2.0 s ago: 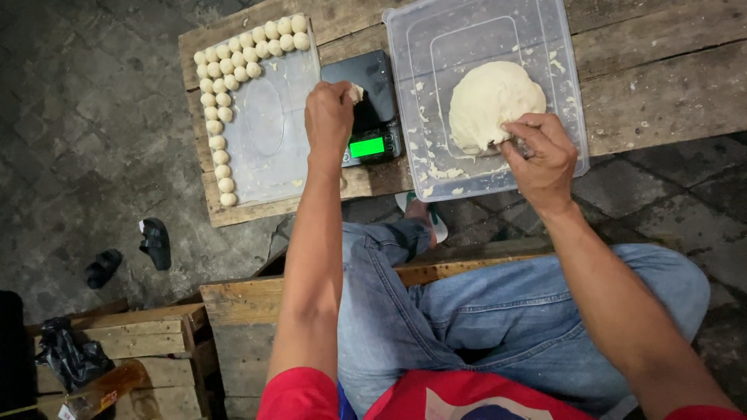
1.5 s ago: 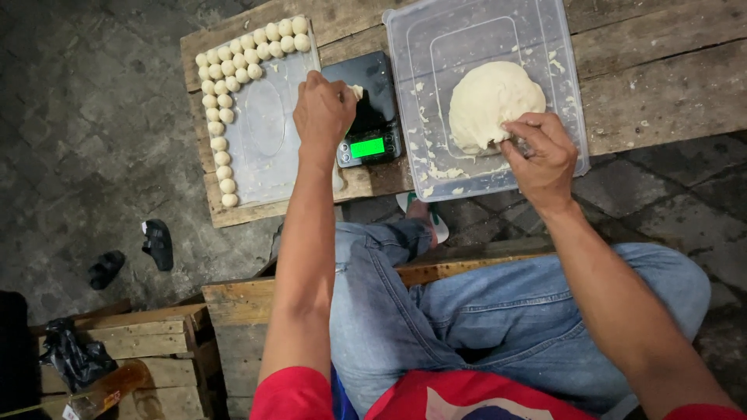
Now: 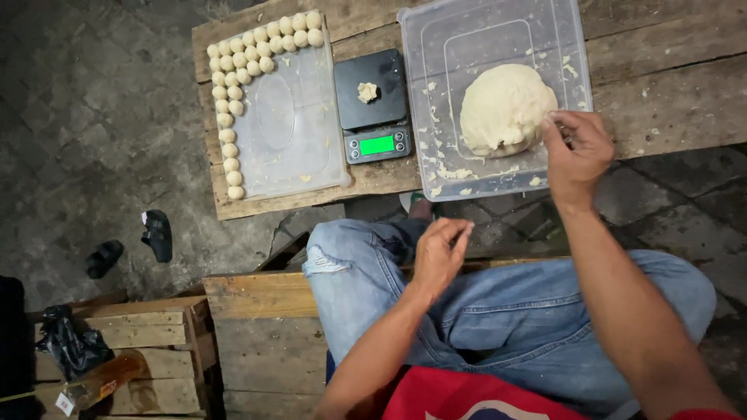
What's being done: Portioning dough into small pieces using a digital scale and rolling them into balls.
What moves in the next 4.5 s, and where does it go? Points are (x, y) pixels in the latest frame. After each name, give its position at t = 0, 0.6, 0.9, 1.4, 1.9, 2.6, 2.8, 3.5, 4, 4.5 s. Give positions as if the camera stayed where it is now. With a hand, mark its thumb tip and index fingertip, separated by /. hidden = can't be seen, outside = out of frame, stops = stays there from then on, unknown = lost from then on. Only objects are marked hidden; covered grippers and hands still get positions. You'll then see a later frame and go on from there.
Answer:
left hand: (471, 230)/(470, 226) (502, 154)/(492, 137) (495, 147)/(493, 137) (470, 172)/(464, 160) (373, 91)/(365, 89) (349, 117)/(349, 120) (415, 199)/(415, 199) (449, 233)/(443, 236) (445, 237)/(442, 238) (442, 238)/(441, 237)
right hand: (548, 121)/(553, 112) (535, 130)/(540, 123) (514, 141)/(518, 128) (514, 140)/(517, 130) (515, 135)/(520, 127) (515, 148)/(523, 130) (535, 178)/(542, 163) (445, 250)/(437, 242) (448, 251)/(440, 243) (485, 210)/(490, 206)

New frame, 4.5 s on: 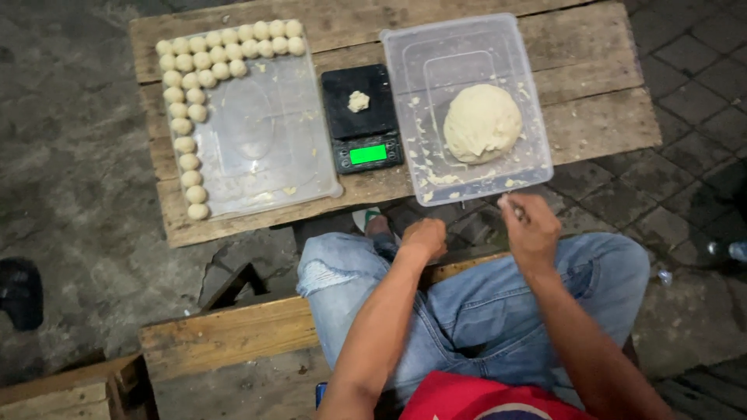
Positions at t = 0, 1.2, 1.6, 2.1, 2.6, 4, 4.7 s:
small dough portion: (358, 102) (358, 102) (358, 102) (358, 102) (358, 102) (362, 104) (463, 233)
left hand: (441, 241)/(437, 241) (463, 225)/(456, 220) (464, 220)/(457, 214) (454, 223)/(449, 220) (448, 223)/(445, 227) (382, 110)/(364, 102) (476, 244)/(471, 228)
right hand: (501, 203)/(508, 198) (512, 124)/(517, 116) (421, 107)/(415, 97) (349, 104)/(360, 98) (387, 86)/(385, 75) (549, 203)/(547, 196) (481, 245)/(483, 228)

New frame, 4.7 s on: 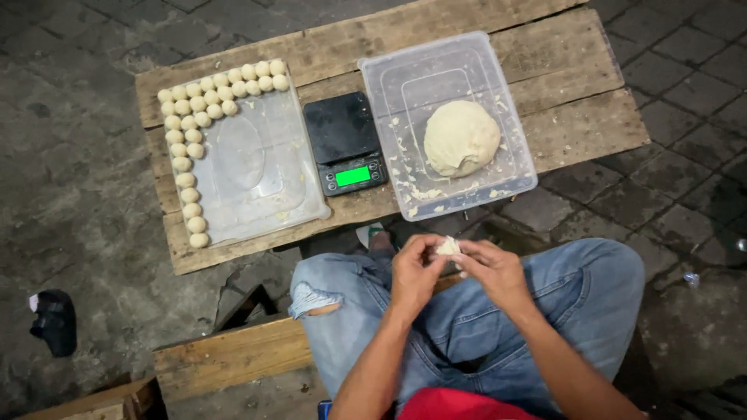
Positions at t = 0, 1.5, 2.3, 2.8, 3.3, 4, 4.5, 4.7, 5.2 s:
small dough portion: (447, 247) (438, 302) hidden hidden hidden hidden (422, 262) (373, 250) (238, 132)
left hand: (452, 258)/(445, 243) (431, 273)/(441, 251) (370, 330)/(398, 270) (409, 307)/(409, 265) (357, 270)/(388, 219) (417, 265)/(417, 239) (405, 242)/(432, 233) (382, 248)/(379, 227) (251, 132)/(231, 124)
right hand: (459, 259)/(460, 242) (433, 317)/(441, 298) (411, 337)/(389, 275) (399, 361)/(379, 308) (391, 388)/(357, 326) (398, 351)/(365, 284) (461, 242)/(459, 185) (498, 242)/(506, 209) (470, 264)/(465, 248)

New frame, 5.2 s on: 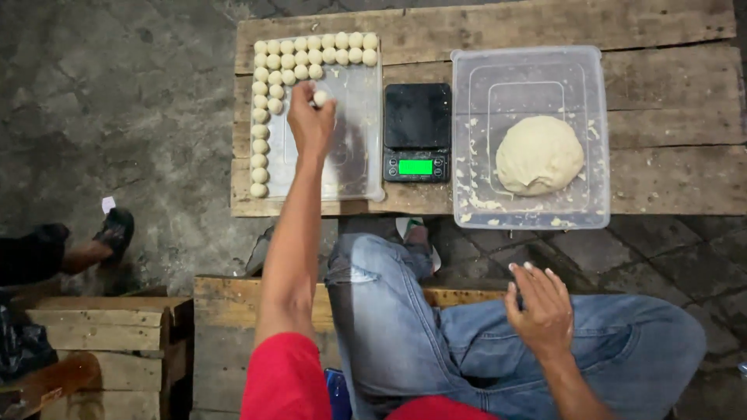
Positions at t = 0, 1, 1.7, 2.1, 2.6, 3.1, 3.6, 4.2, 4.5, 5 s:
small dough portion: (320, 98) (329, 71) stops
small dough portion: hidden hidden hidden hidden hidden (562, 181) (539, 185) (450, 145) (416, 112) (414, 114)
left hand: (332, 101)/(316, 89) (333, 72)/(323, 62) (511, 240)/(526, 207) (517, 229)/(530, 215) (520, 226)/(531, 211) (516, 229)/(529, 211) (558, 210)/(545, 188) (474, 152)/(459, 136) (433, 119)/(421, 104) (484, 271)/(484, 270)
right hand: (513, 286)/(513, 269) (515, 280)/(516, 265) (562, 190)/(591, 172) (561, 176)/(564, 165) (562, 191)/(572, 170) (582, 177)/(595, 166) (617, 188)/(585, 168) (601, 185)/(592, 170) (614, 179)/(604, 168) (574, 233)/(580, 225)

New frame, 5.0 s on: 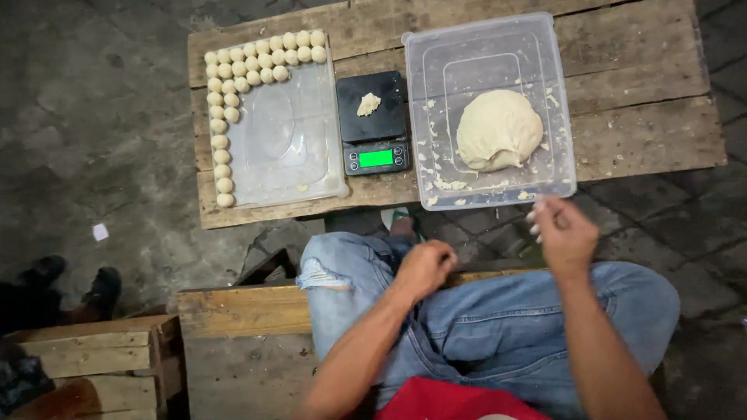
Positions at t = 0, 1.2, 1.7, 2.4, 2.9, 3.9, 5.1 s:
left hand: (452, 254)/(453, 253) (447, 254)/(442, 252) (453, 248)/(450, 248) (430, 198)/(426, 190) (362, 105)/(356, 103) (451, 246)/(445, 246) (440, 245)/(437, 244)
right hand: (535, 206)/(540, 197) (507, 162)/(518, 163) (496, 170)/(504, 168) (463, 218)/(476, 189) (470, 277)/(466, 267) (470, 277)/(465, 271) (517, 152)/(531, 147)

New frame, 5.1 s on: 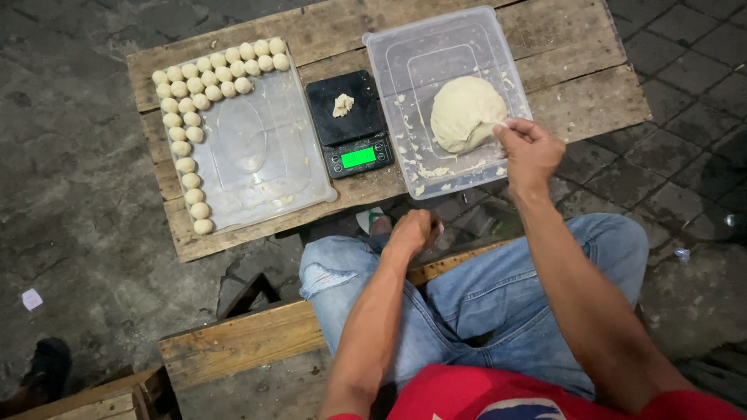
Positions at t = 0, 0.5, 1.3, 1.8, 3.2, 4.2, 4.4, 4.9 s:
small dough portion: (343, 105) (343, 105) (343, 105) (343, 105) (343, 105) (437, 194) (472, 251) (515, 266)
left hand: (438, 230)/(433, 230) (454, 202)/(445, 195) (347, 104)/(341, 105) (349, 120)/(338, 106) (377, 134)/(372, 130) (446, 203)/(437, 186) (486, 263)/(481, 248) (543, 291)/(529, 270)
right hand: (496, 130)/(507, 124) (492, 157)/(492, 137) (488, 257)/(485, 240) (490, 249)/(484, 241) (488, 250)/(481, 243) (487, 254)/(492, 226) (488, 266)/(488, 243) (548, 282)/(555, 268)

